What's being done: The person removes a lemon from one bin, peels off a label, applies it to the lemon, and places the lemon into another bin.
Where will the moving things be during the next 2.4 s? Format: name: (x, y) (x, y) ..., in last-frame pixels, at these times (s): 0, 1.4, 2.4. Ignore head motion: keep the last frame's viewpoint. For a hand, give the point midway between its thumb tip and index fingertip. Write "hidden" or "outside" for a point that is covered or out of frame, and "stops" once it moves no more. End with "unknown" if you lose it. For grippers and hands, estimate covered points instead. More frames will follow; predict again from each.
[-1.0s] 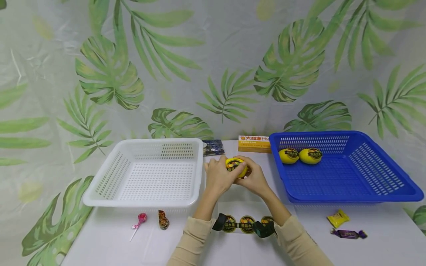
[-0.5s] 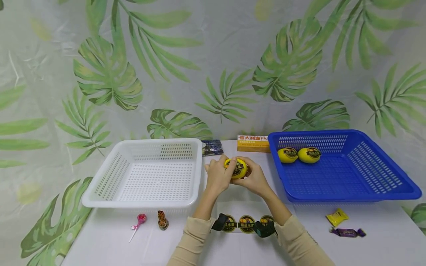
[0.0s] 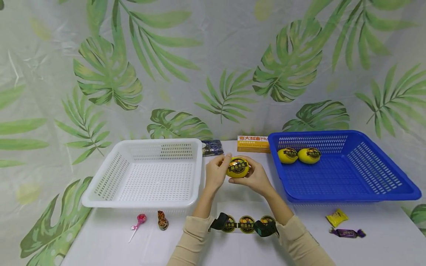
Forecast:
yellow lemon with label: (238, 168) (254, 166) hidden
right hand: (235, 168) (252, 167) unknown

